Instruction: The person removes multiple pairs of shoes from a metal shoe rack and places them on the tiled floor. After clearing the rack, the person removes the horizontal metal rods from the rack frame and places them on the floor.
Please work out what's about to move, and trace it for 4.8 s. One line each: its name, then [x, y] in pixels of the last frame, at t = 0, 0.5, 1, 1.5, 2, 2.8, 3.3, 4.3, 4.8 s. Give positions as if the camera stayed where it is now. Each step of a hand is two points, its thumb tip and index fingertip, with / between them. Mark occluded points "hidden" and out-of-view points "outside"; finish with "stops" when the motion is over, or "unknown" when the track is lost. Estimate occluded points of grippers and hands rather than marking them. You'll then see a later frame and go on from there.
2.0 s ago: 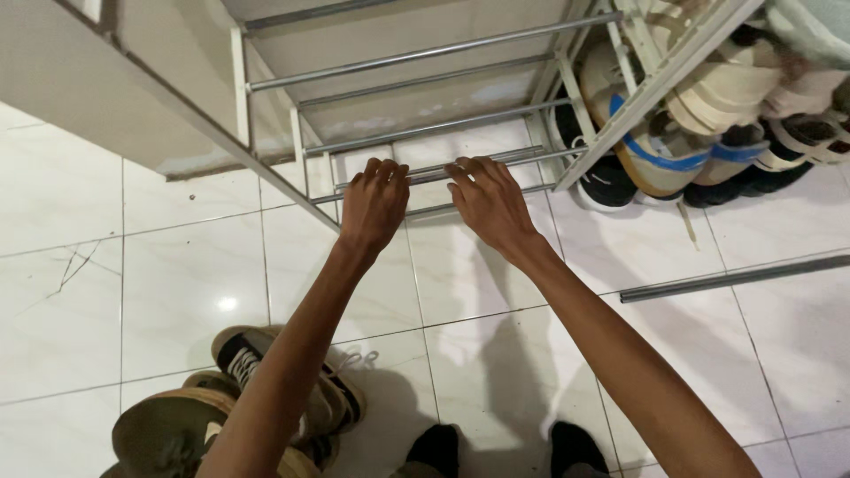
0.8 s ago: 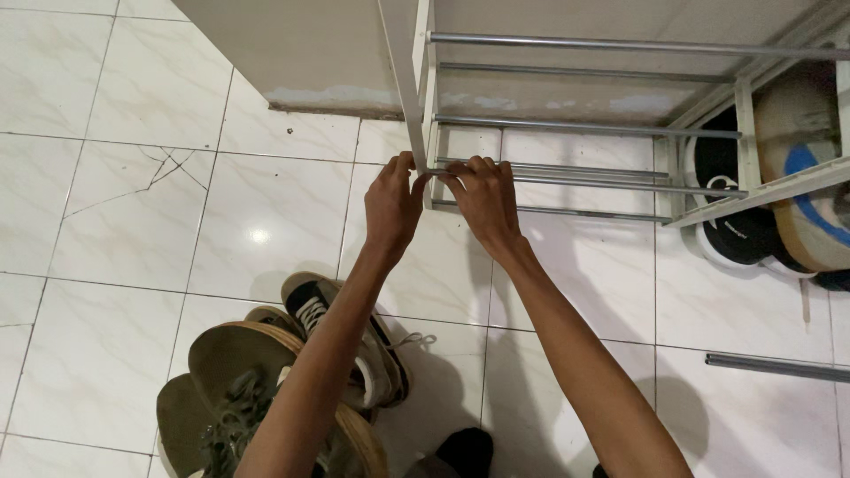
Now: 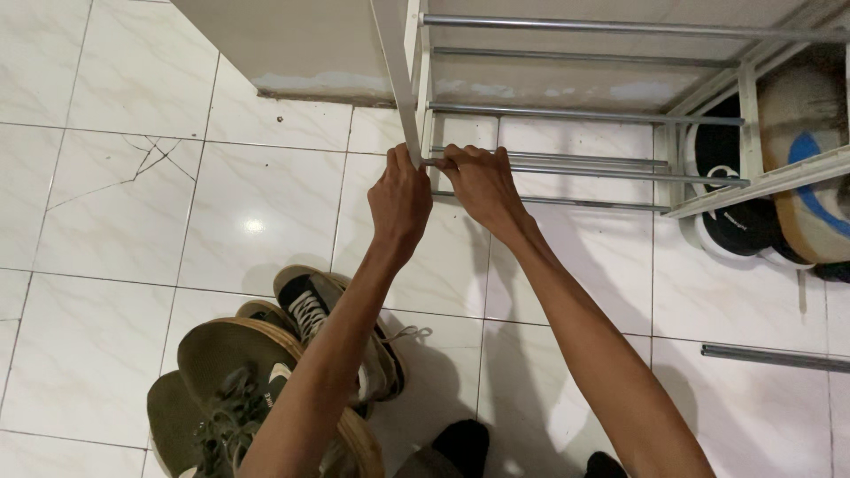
silver metal rod: [584, 173] [586, 172] [587, 169] [587, 171] [589, 173] [591, 176] [587, 172] [572, 168] [560, 178]
left hand: [422, 169]/[411, 156] [420, 168]/[411, 156] [421, 169]/[411, 151] [421, 169]/[410, 154] [418, 163]/[412, 153] [423, 164]/[409, 159] [415, 161]/[405, 151] [444, 138]/[439, 142] [441, 1]/outside
right hand: [441, 162]/[448, 169] [428, 171]/[427, 164] [429, 169]/[427, 166] [435, 167]/[426, 165] [426, 168]/[425, 165] [430, 169]/[434, 171] [420, 177]/[426, 163] [483, 147]/[490, 144] [484, 63]/[499, 68]

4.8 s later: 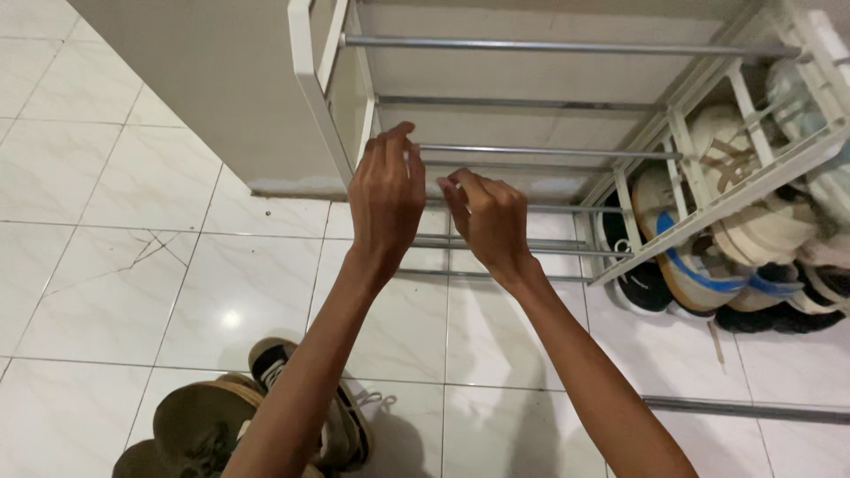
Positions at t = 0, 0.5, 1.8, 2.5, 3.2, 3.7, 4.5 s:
silver metal rod: [571, 46] [565, 64] [568, 76] [557, 72] [547, 70] [546, 94] [557, 105]
left hand: [410, 149]/[410, 133] [378, 120]/[357, 43] [353, 110]/[342, 53] [492, 93]/[510, 69] [528, 75]/[536, 57] [532, 105]/[537, 88] [551, 113]/[564, 101]
right hand: [441, 184]/[451, 186] [413, 98]/[397, 54] [390, 80]/[394, 58] [525, 72]/[533, 62] [555, 80]/[562, 58] [560, 94]/[563, 94] [605, 108]/[611, 97]

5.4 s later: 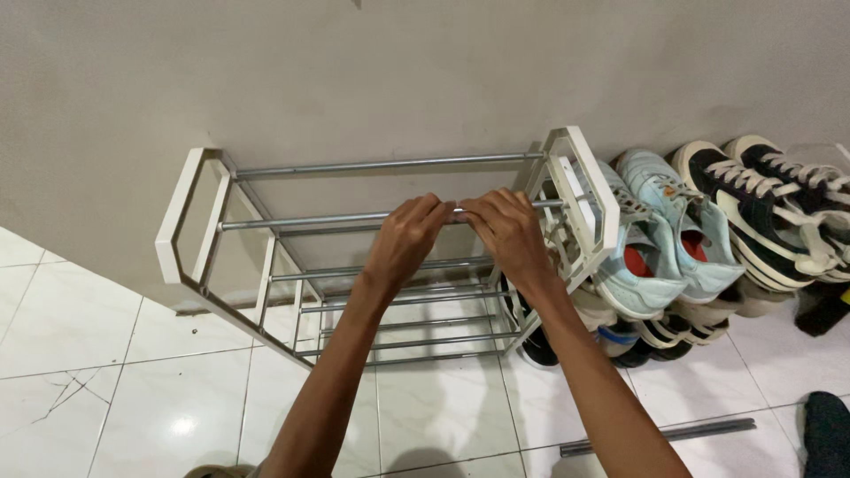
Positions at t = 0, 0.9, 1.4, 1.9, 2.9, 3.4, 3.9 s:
silver metal rod: [393, 215] [387, 205] [383, 207] [378, 208] [375, 212] [376, 212] [386, 210]
left hand: [441, 215]/[451, 204] [468, 211]/[471, 191] [528, 205]/[528, 192] [522, 200]/[525, 195] [542, 199]/[523, 197] [553, 202]/[539, 196] [557, 191]/[543, 199]
right hand: [463, 215]/[464, 204] [487, 208]/[483, 188] [558, 210]/[561, 167] [563, 207]/[566, 164] [572, 211]/[581, 151] [576, 206]/[579, 151] [577, 206]/[580, 152]

